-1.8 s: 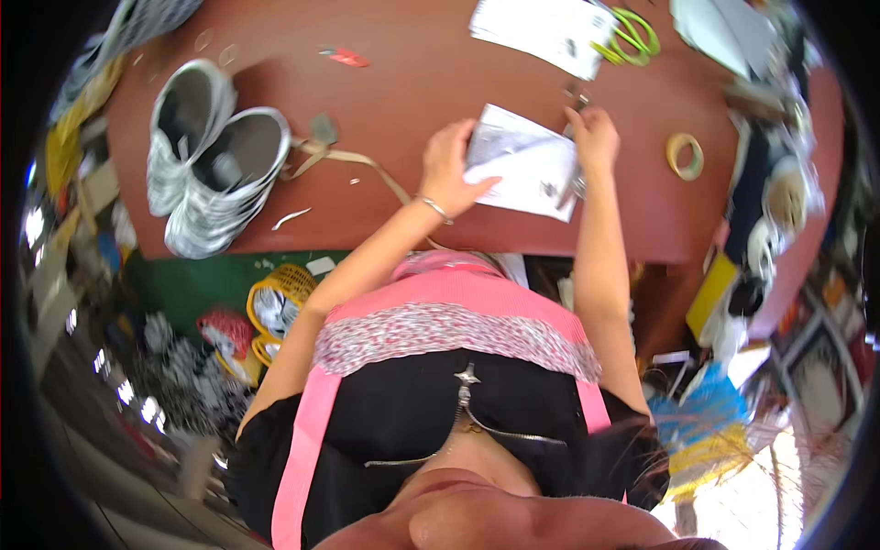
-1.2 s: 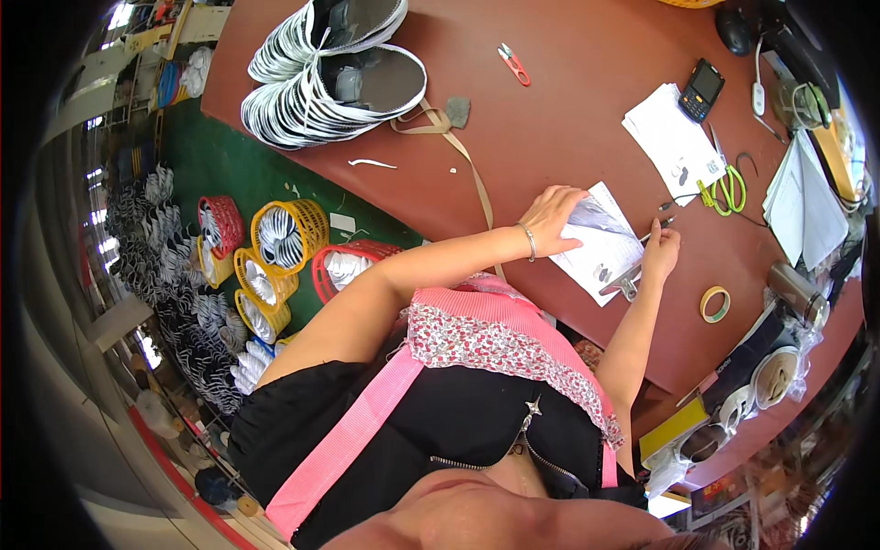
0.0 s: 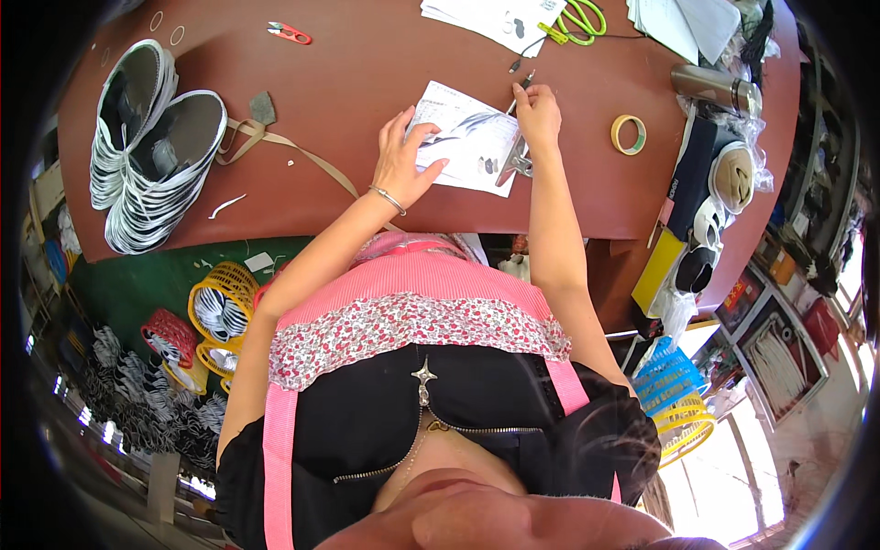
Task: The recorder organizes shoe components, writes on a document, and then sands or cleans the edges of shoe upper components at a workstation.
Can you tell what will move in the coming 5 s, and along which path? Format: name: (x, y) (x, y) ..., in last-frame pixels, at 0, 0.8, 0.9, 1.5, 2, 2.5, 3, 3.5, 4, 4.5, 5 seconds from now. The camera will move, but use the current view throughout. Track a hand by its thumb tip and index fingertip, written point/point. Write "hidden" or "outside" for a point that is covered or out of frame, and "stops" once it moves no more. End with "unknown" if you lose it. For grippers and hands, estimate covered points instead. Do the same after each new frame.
tied bundle of shoe uppers: (154, 151) (154, 151) (154, 151) (154, 151) (154, 151) (154, 151) (154, 151) (148, 144) (126, 164) (39, 262) (73, 220)
pen: (521, 92) (550, 125) (519, 120) (488, 134) (496, 133) (475, 126) (490, 91) (476, 105) stops
notepad with metal clip: (466, 137) (464, 144) (462, 144) (462, 141) (464, 140) (465, 141) (450, 159) (458, 162) stops
left hand: (442, 161)/(437, 130) (426, 182)/(470, 153) (428, 182)/(471, 153) (436, 180)/(471, 155) (439, 187)/(473, 156) (441, 192)/(465, 156) (431, 211)/(437, 167) (164, 136)/(151, 137) (123, 192)/(125, 166) (44, 283)/(45, 271) (80, 199)/(77, 207)
right hand: (516, 89)/(526, 98) (563, 109)/(576, 98) (535, 115)/(547, 92) (463, 112)/(468, 108) (473, 119)/(476, 116) (452, 117)/(456, 113) (484, 105)/(479, 93) (342, 121)/(346, 108) (189, 167)/(201, 139) (56, 250)/(51, 224) unknown

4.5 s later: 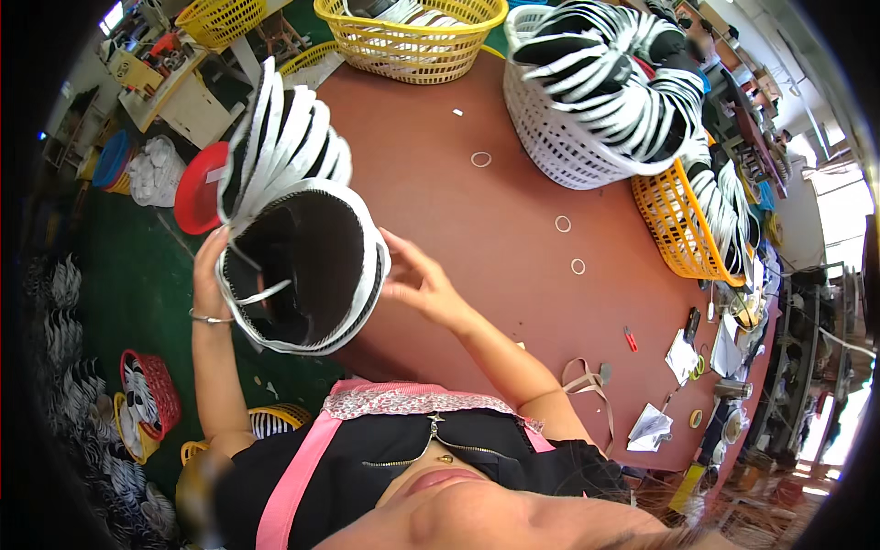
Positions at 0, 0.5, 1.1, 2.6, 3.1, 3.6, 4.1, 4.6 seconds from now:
tied bundle of shoe uppers: (296, 220) (259, 222) (254, 231) (240, 231) stops
yellow plastic basket: (410, 37) (401, 33) (405, 105) (589, 285) (486, 275) (332, 298) (220, 287) (174, 319)
left hand: (221, 234)/(239, 227) (287, 213)/(263, 208) (275, 199)/(254, 203) (647, 395)/(690, 351) (565, 495)/(569, 459) (296, 466)/(236, 443) (160, 492)/(154, 418) (131, 412)/(138, 383)
right hand: (388, 284)/(382, 235) (452, 51)/(455, 27) (361, 191)/(365, 182) (655, 363)/(636, 363) (619, 371)/(605, 368) (461, 394)/(456, 392) (216, 492)/(216, 497) (114, 374)/(106, 368)

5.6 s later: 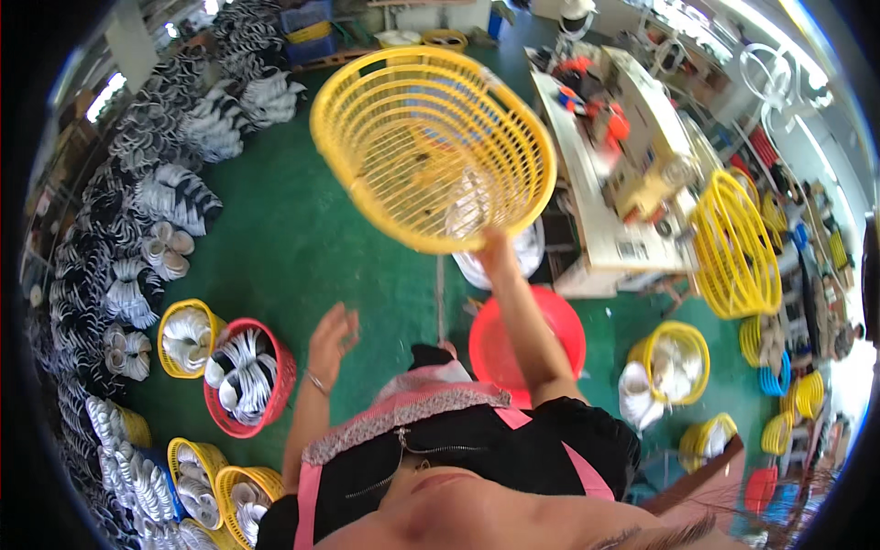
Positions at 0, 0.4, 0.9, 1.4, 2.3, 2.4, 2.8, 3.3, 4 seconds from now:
yellow plastic basket: (433, 148) (453, 77) (460, 108) (460, 108) hidden hidden hidden hidden hidden
left hand: (346, 322)/(347, 306) (357, 367)/(358, 363) (390, 314)/(394, 311) (475, 498)/(482, 494) outside outside outside outside outside
right hand: (496, 223)/(493, 206) (451, 115)/(459, 110) (523, 407)/(525, 404) (451, 523)/(454, 518) outside outside outside outside outside

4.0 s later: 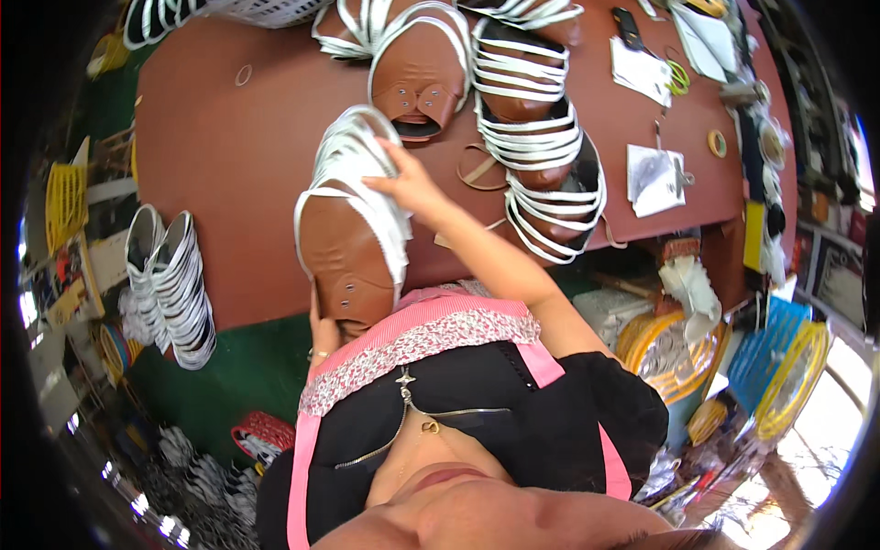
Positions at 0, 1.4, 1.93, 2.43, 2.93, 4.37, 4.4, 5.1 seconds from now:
stack of brown shoe uppers: (353, 220) (357, 203) (362, 200) (352, 196) (337, 207) (364, 206) (365, 207) (365, 194)
long stack of brown shoe uppers: (533, 137) (515, 121) (509, 147) stops
grey sanding pad: hidden hidden hidden (357, 199) hidden (441, 212) (442, 213) (440, 205)
brown shoe upper with white trim: hidden hidden hidden hidden hidden (313, 254) (303, 242) (264, 164)
left hand: (334, 291)/(326, 269) (364, 281)/(337, 262) (384, 258)/(359, 243) (403, 250)/(388, 234) (418, 244)/(404, 218) (347, 280)/(339, 267) (338, 269)/(330, 258) (342, 283)/(333, 273)
right hand: (368, 181)/(380, 141) (541, 143)/(543, 134) (556, 115)/(566, 113) (358, 203)/(363, 192) (342, 194)/(349, 180) (426, 215)/(436, 210) (426, 215)/(436, 210) (426, 208)/(433, 203)

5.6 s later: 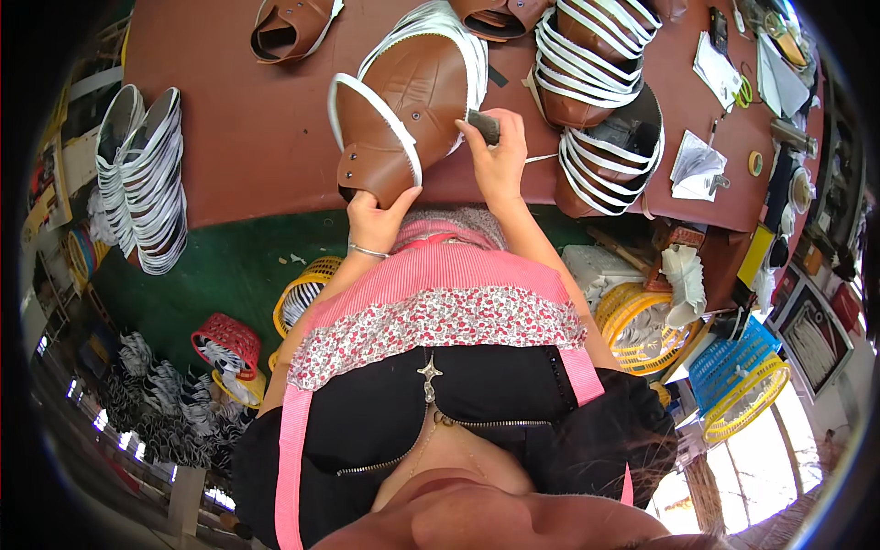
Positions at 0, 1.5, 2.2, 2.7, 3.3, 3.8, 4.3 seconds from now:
stack of brown shoe uppers: (424, 82) (424, 82) (416, 90) (424, 83) (432, 72) (432, 77) (443, 59)
grey sanding pad: (483, 126) (422, 159) (490, 114) (500, 105) (495, 111) (498, 107) (483, 105)
brown shoe upper with white trim: (375, 144) (263, 152) stops
brown shoe upper with white trim: hidden (370, 118) (276, 36) (288, 31) stops
brown shoe upper with white trim: hidden hidden hidden (339, 136) (362, 124) (359, 134) (384, 114)
left hand: (412, 193)/(399, 178) (381, 185)/(376, 173) (282, 61)/(265, 51) (363, 188)/(361, 168) (366, 183)/(362, 168) (351, 179)/(358, 161) (401, 145)/(406, 137)
right hand: (465, 124)/(485, 122) (425, 145)/(431, 136) (477, 115)/(481, 115) (472, 102)/(477, 102) (472, 105)/(475, 101) (480, 102)/(490, 99) (468, 96)/(476, 102)

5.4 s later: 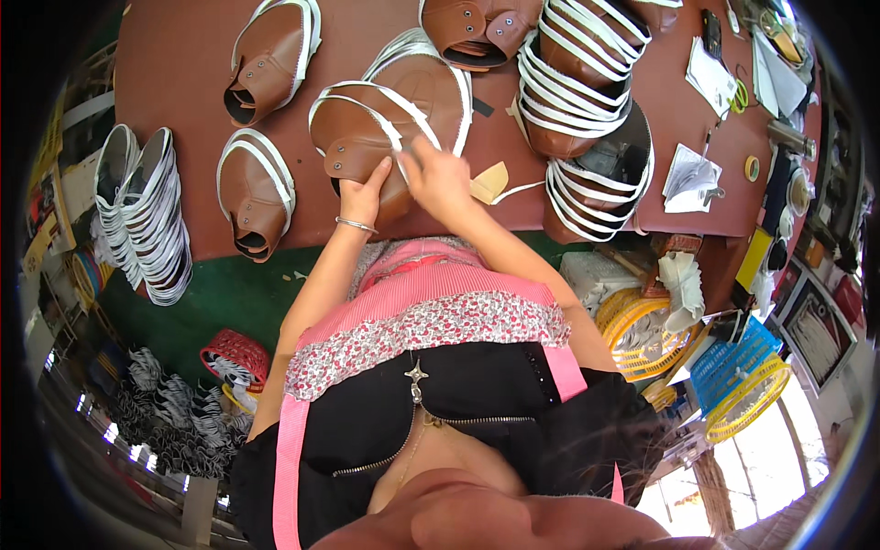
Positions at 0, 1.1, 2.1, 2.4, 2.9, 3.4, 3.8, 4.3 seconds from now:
stack of brown shoe uppers: (426, 85) (408, 110) (405, 114) (413, 106) (415, 92) (412, 93) (406, 103) (411, 103)
grey sanding pad: hidden (484, 140) (457, 147) (487, 132) (458, 150) (460, 150) (476, 141) (479, 134)
brown shoe upper with white trim: (360, 144) (324, 178) (240, 201) stops
brown shoe upper with white trim: hidden hidden (394, 135) (320, 173) (366, 149) (350, 164) (323, 172) (226, 249)
left hand: (387, 159)/(377, 147) (338, 216)/(332, 195) (321, 213)/(299, 204) (346, 205)/(346, 190) (403, 196)/(391, 185) (372, 216)/(357, 199) (340, 214)/(335, 196) (268, 267)/(257, 262)
right hand: (413, 140)/(431, 144) (461, 132)/(471, 124) (429, 146)/(435, 141) (465, 125)/(467, 124) (442, 135)/(447, 128) (445, 132)/(444, 132) (466, 116)/(469, 117) (467, 111)/(470, 111)

